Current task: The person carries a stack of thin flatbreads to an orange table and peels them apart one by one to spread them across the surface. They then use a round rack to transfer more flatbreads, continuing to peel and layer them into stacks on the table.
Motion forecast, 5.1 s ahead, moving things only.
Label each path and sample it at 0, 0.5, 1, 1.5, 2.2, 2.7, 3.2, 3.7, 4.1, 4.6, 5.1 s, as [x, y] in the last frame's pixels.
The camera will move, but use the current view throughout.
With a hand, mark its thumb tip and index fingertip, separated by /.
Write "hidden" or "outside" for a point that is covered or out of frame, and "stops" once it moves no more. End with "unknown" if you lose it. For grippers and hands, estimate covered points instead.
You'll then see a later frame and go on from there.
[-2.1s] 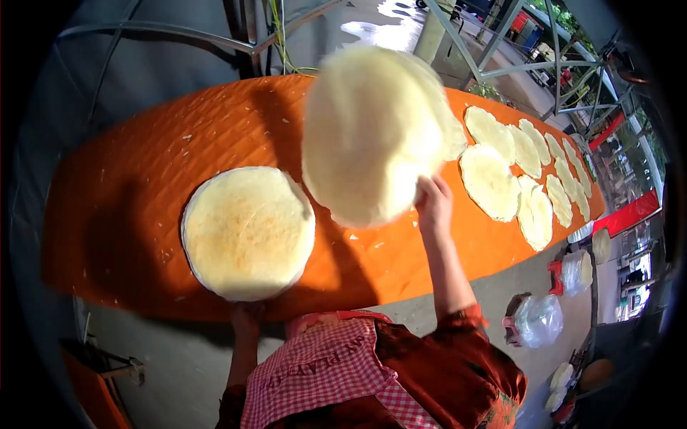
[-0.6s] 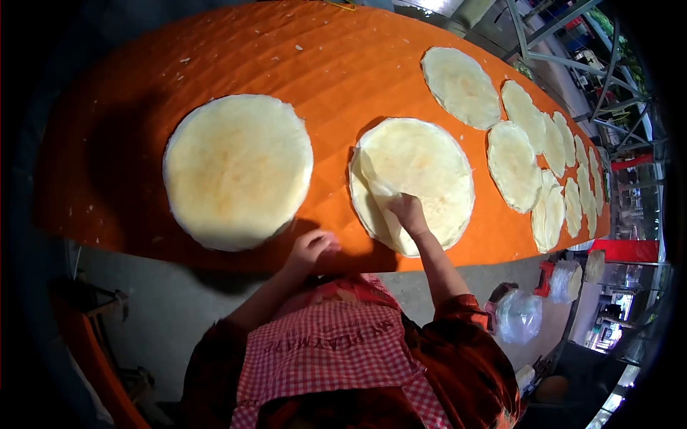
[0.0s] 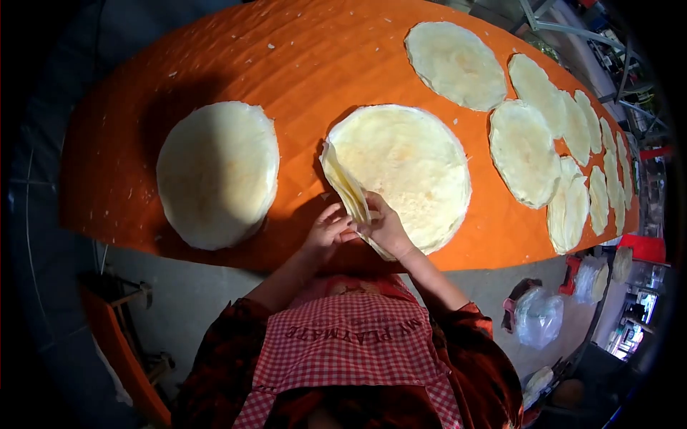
small stack of flatbreads: [399, 180] [399, 180] [399, 180] [399, 180] [399, 180] [399, 180] [364, 194] [354, 192] stops
thin flatbread layers: [360, 191] [371, 186] [410, 159] outside [360, 40] stops
thin round flatbread: [456, 65] [456, 65] [456, 65] [456, 65] [460, 56] [482, 67] stops
large stack of flatbreads: [217, 175] [217, 175] [217, 175] [217, 175] [217, 175] [217, 175] [217, 175] [217, 175] [217, 175] [197, 169] [146, 170]
left hand: [348, 218]/[352, 204] [349, 214]/[350, 203] [343, 211]/[345, 207] [341, 214]/[341, 209] [341, 215]/[337, 204] [339, 216]/[338, 207] [300, 222]/[302, 217] [166, 248]/[175, 246] [163, 224]/[178, 219] [145, 207]/[153, 202] [119, 213]/[126, 210]
right hand: [359, 225]/[361, 195] [364, 219]/[369, 200] [420, 159]/[425, 155] outside [485, 70]/[485, 72] [520, 153]/[529, 152] [404, 257]/[425, 250] [250, 228]/[259, 226] [251, 215]/[252, 214] [216, 210]/[218, 214] [104, 206]/[103, 191]

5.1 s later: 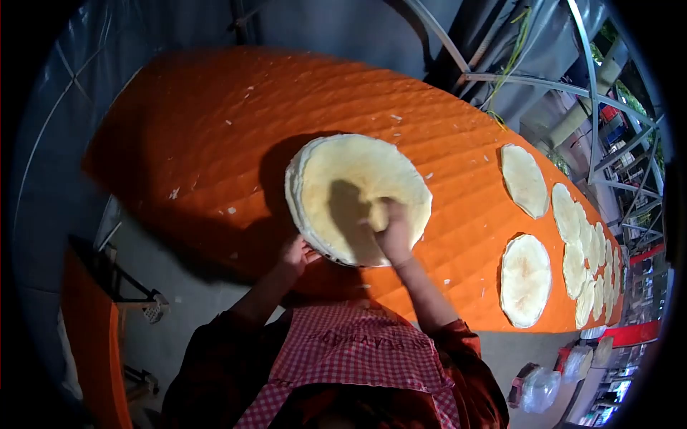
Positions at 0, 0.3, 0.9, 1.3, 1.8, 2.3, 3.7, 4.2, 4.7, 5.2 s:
large stack of flatbreads: [359, 199] [356, 199] [357, 194] [353, 202] [355, 201] [341, 198] [324, 204] [287, 190] [259, 195] [243, 195]
thin round flatbread: hidden [363, 197] [361, 197] [454, 140] [463, 157] stops
thin round flatbread: hidden hidden hidden hidden [358, 197] [355, 195] [465, 252] stops
thin round flatbread: hidden hidden hidden hidden hidden hidden hidden [280, 185] [251, 193] [308, 186]
left hand: [305, 231]/[315, 232] [296, 232]/[310, 232] [316, 237]/[321, 234] [309, 241]/[312, 237] [293, 228]/[309, 229] [297, 231]/[297, 230] [257, 223]/[265, 222] [226, 201]/[232, 199] [193, 198]/[204, 198] [186, 196]/[193, 195]
right hand: [371, 225]/[382, 205] [319, 245]/[322, 214] [333, 232]/[343, 231] [510, 131]/[510, 128] [322, 252]/[321, 224] [330, 237]/[329, 229] [378, 250]/[385, 237] [227, 219]/[239, 193] [198, 216]/[206, 205] [338, 202]/[343, 209]

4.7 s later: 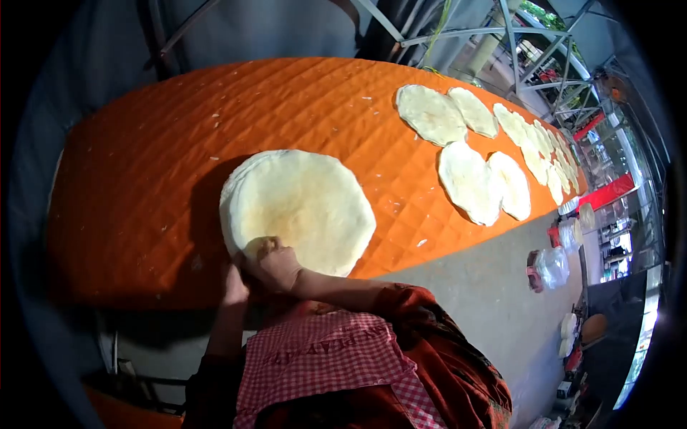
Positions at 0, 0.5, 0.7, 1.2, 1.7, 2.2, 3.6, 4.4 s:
large stack of flatbreads: [294, 214] [279, 223] [287, 221] [282, 218] [276, 213] [255, 215] [209, 228] [180, 223]
thin round flatbread: [304, 213] [362, 179] [442, 173] [440, 190] stops
thin round flatbread: hidden hidden hidden [301, 213] [295, 206] [348, 82] [348, 89] [348, 89]
thin round flatbread: hidden hidden hidden hidden hidden hidden [345, 178] [385, 208]
left hand: [237, 251]/[244, 247] [231, 253]/[235, 248] [234, 255]/[237, 251] [229, 254]/[235, 249] [227, 241]/[226, 232] [197, 250]/[201, 246] [154, 247]/[169, 242] [139, 264]/[151, 260]
right hand: [265, 265]/[265, 249] [403, 182]/[409, 185] [481, 187]/[489, 181] [269, 265]/[264, 251] [278, 226]/[277, 225] [356, 49]/[365, 30] [415, 170]/[420, 173] [231, 227]/[242, 226]

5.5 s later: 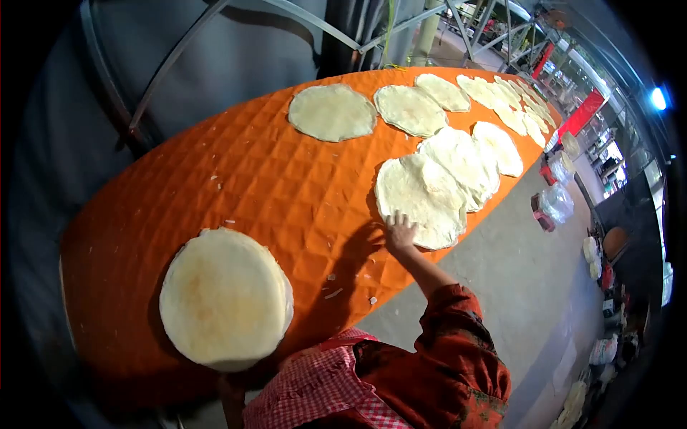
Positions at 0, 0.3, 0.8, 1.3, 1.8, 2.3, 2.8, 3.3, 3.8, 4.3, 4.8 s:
large stack of flatbreads: [225, 299] [226, 298] [206, 318] [217, 306] [217, 306] [206, 317] [201, 313] [207, 307] [200, 307] [162, 348] [165, 348]
thin round flatbread: hidden hidden [226, 292] [221, 279] [318, 174] [322, 181] stops
thin round flatbread: hidden hidden hidden hidden hidden [238, 281] [237, 276] [241, 170] [251, 143] stops
thin round flatbread: hidden hidden hidden hidden hidden hidden hidden hidden [207, 303] [183, 329] [181, 311]
left hand: [227, 369]/[232, 361] [243, 361]/[241, 352] [220, 368]/[220, 357] [219, 362]/[226, 352] [219, 362]/[223, 356] [215, 370]/[219, 361] [192, 362]/[197, 348] [181, 361]/[183, 357] [183, 361]/[184, 355] [155, 383]/[154, 381] [144, 376]/[146, 371]
right hand: [386, 234]/[387, 222] [228, 340]/[218, 321] [205, 364]/[206, 354] [213, 316]/[213, 312] [285, 235]/[283, 220] [199, 363]/[188, 341] [192, 331]/[191, 328] [192, 118]/[193, 110] [173, 332]/[171, 320] [145, 375]/[142, 363] [155, 324]/[160, 324]

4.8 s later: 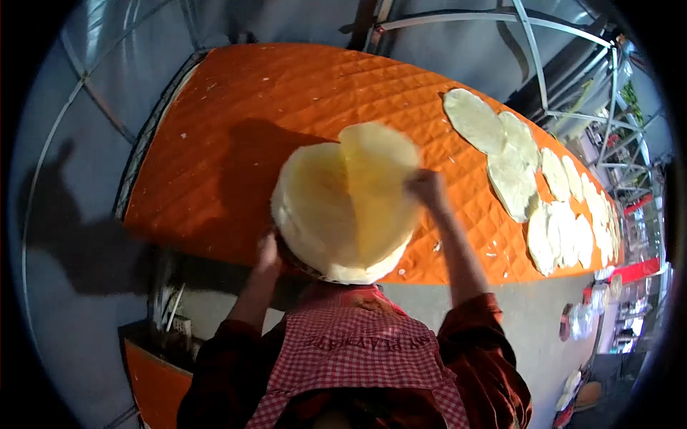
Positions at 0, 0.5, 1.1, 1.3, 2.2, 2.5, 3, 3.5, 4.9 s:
large stack of flatbreads: [338, 214] [295, 197] [285, 196] [287, 197] [292, 194] [273, 190] [213, 201] [219, 205] [207, 205]
round slatted rack: hidden [293, 205] [282, 203] [286, 204] [289, 202] [269, 199] [209, 209] [217, 211] [205, 211]
thin round flatbread: [379, 193] [472, 199] stops
thin round flatbread: hidden hidden [297, 194] [302, 193] [389, 106] stops
thin round flatbread: hidden hidden hidden hidden hidden [273, 187] [214, 197] [336, 171] [345, 212]
left hand: [272, 228]/[273, 225] [238, 228]/[240, 222] [240, 233]/[238, 230] [241, 233]/[240, 230] [237, 230]/[239, 227] [223, 227]/[227, 222] [173, 229]/[176, 225] [176, 228]/[181, 225] [174, 230]/[173, 229]
right hand: [409, 185]/[410, 188] [415, 211]/[425, 194] [233, 225]/[245, 203] [244, 213]/[256, 207] [313, 150]/[312, 138] [215, 216]/[229, 192] [183, 208]/[186, 208] [407, 167]/[405, 171] [197, 207]/[200, 207]

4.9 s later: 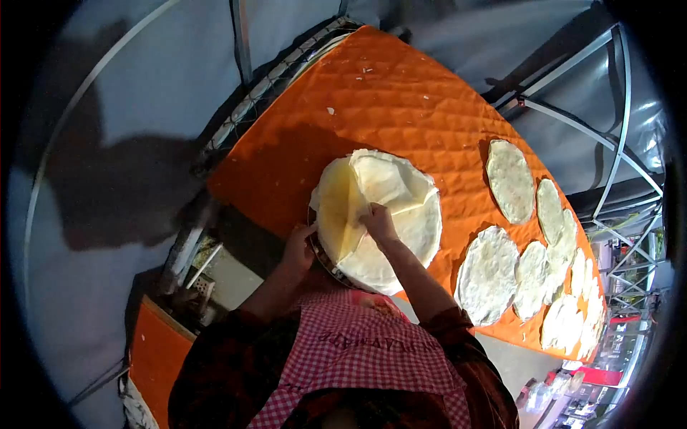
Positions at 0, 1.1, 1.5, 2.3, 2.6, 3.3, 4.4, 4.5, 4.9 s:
large stack of flatbreads: [376, 221] [380, 226] [378, 221] [354, 209] [349, 202] [340, 205] [279, 201] [270, 200] [332, 134]
round slatted rack: [369, 226] [373, 232] [373, 226] [346, 219] [343, 211] [336, 213] [276, 213] [266, 211] [299, 133]
thin round flatbread: [356, 210] [360, 211] [407, 209] [447, 106] stops
thin round flatbread: hidden hidden hidden hidden [353, 205] [353, 202] [441, 187] stops
left hand: [317, 229]/[312, 225] [331, 233]/[321, 229] [320, 225]/[310, 222] [285, 230]/[284, 215] [285, 213]/[290, 201] [292, 217]/[282, 200] [213, 230]/[228, 224] [204, 238]/[218, 227] [269, 218]/[265, 197]
right hand: [360, 217]/[359, 217] [354, 219]/[355, 215] [437, 192]/[437, 193] [445, 149]/[449, 140] [292, 246]/[302, 212] [303, 217]/[307, 214] [258, 266]/[260, 230] [254, 271]/[254, 234] [260, 227]/[261, 197]

